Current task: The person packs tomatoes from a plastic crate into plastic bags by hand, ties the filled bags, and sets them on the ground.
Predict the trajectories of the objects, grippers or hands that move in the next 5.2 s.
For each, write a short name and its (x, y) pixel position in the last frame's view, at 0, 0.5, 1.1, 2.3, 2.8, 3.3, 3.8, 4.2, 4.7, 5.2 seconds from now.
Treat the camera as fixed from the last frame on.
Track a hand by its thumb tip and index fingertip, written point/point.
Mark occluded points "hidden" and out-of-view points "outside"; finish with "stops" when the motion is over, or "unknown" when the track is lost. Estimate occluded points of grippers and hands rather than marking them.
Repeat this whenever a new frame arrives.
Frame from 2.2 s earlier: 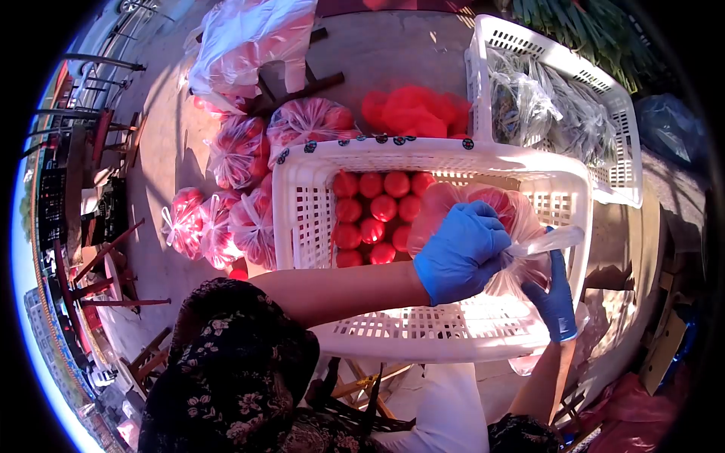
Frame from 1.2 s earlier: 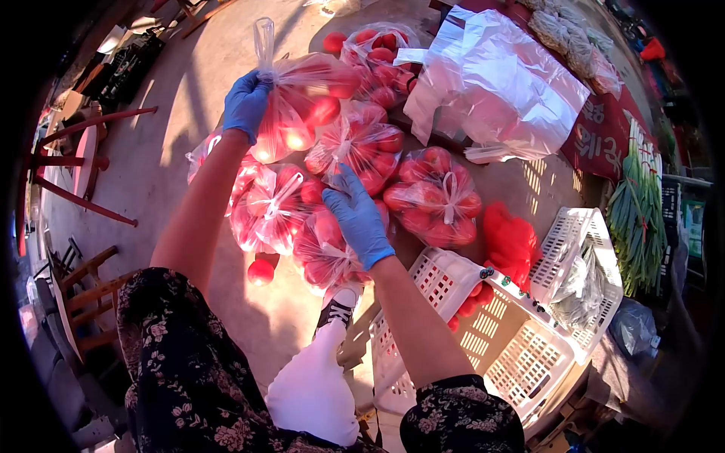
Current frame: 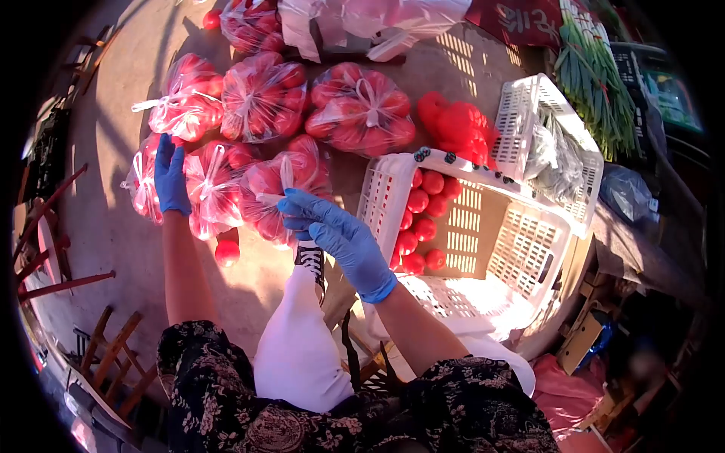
stack of white plastic bags: (368, 23) (368, 23) (368, 23) (368, 23) outside outside (377, 163) (291, 76) outside (365, 9)
thin translucent plastic bag: hidden hidden hidden hidden hidden hidden (547, 299) (561, 220) (552, 217) (542, 242)
left hand: (180, 150)/(168, 136) outside (531, 355)/(533, 341) (427, 126)/(360, 85) (291, 59)/(286, 44) (339, 52)/(335, 42) (389, 84)/(427, 79) (301, 56)/(303, 47) unknown
right hand: (313, 229)/(298, 195) (445, 366)/(431, 350) (555, 358)/(553, 344) (435, 147)/(424, 130) outside outside (534, 371)/(542, 297) (592, 280)/(585, 296) (575, 263)/(569, 246) (561, 272)/(554, 258)

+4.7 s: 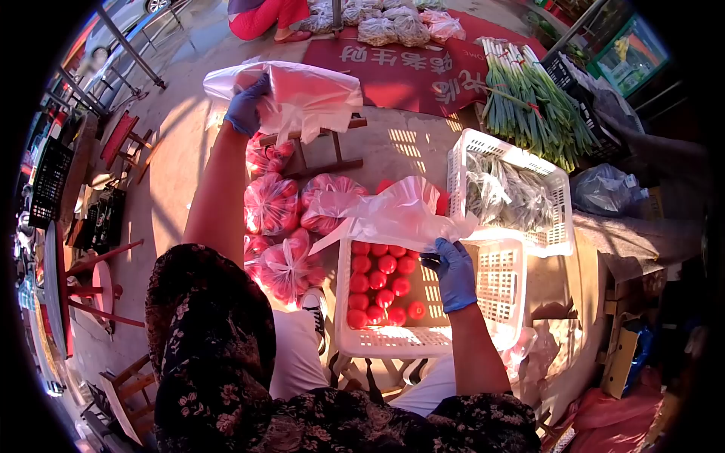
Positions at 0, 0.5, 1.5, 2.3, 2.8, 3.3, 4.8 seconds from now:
stack of white plastic bags: (289, 96) (311, 138) (305, 185) stops
thin translucent plastic bag: (399, 217) (401, 236) (445, 280) (434, 269) (475, 271) (434, 275) (453, 319)
left hand: (266, 80)/(270, 76) (261, 143)/(261, 140) (402, 250)/(417, 248) (404, 268)/(417, 252) (409, 276)/(423, 265) (421, 286)/(430, 289) (432, 282)/(437, 262)
right hand: (440, 242)/(436, 234) (430, 252)/(428, 247) (522, 306)/(507, 305) (438, 360)/(430, 335) (563, 296)/(558, 278) (494, 282)/(467, 280) (490, 307)/(487, 297)

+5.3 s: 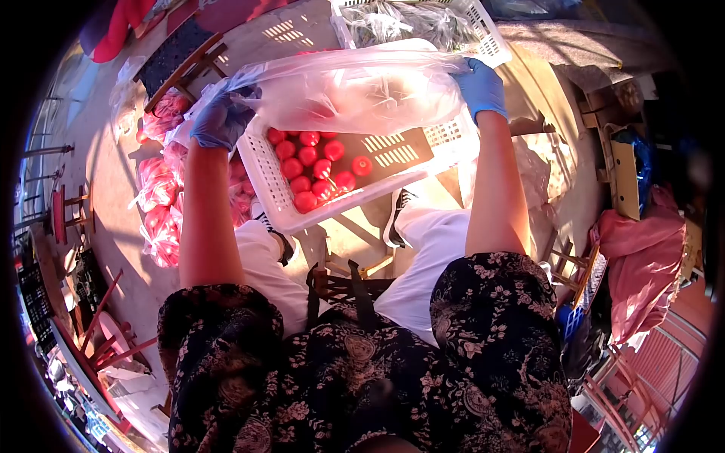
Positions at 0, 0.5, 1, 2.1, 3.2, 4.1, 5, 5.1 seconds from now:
thin translucent plastic bag: (351, 93) (382, 83) (388, 128) (381, 148) (382, 148) (389, 136) stops
red tomato: hidden hidden hidden (328, 126) (351, 112) hidden hidden hidden
left hand: (235, 87)/(239, 77) (316, 78)/(325, 79) (353, 135)/(354, 134) (343, 154)/(347, 153) (350, 143)/(349, 145) (475, 147)/(480, 140) (452, 202)/(455, 183) (456, 200)/(458, 184)
right hand: (447, 69)/(458, 62) (425, 77)/(429, 73) (423, 108)/(424, 109) (334, 131)/(327, 118) (354, 106)/(344, 113) (475, 178)/(489, 168) (484, 205)/(489, 202) (479, 201)/(488, 198)

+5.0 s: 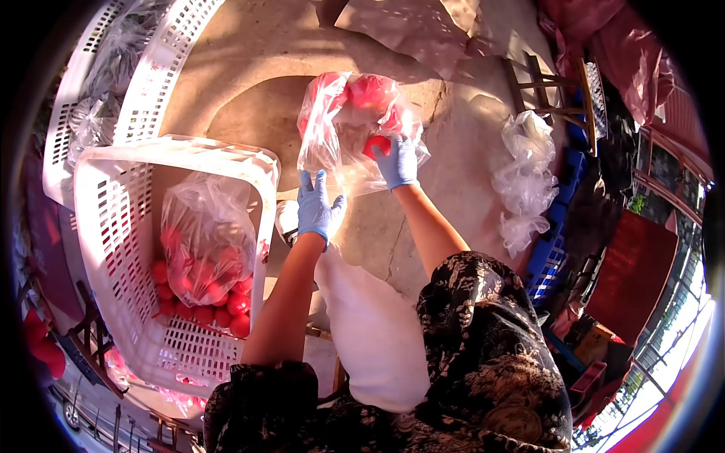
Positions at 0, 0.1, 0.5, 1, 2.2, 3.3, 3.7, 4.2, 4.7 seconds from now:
red tomato: (377, 147) (376, 145) (377, 146) (367, 154) (328, 195) (244, 328) outside outside outside
red tomato: hidden hidden hidden hidden (407, 107) (226, 277) (141, 435) outside outside
left hand: (340, 199)/(319, 172) (339, 198)/(323, 173) (331, 191)/(320, 163) (388, 175)/(374, 122) (305, 176)/(320, 165) (198, 284)/(263, 250) outside/(147, 412) outside outside
right hand: (385, 144)/(389, 133) (374, 144)/(382, 128) (374, 160)/(383, 135) (394, 127)/(354, 130) (399, 106)/(415, 96) (211, 270)/(197, 246) (153, 444)/(117, 423) outside outside

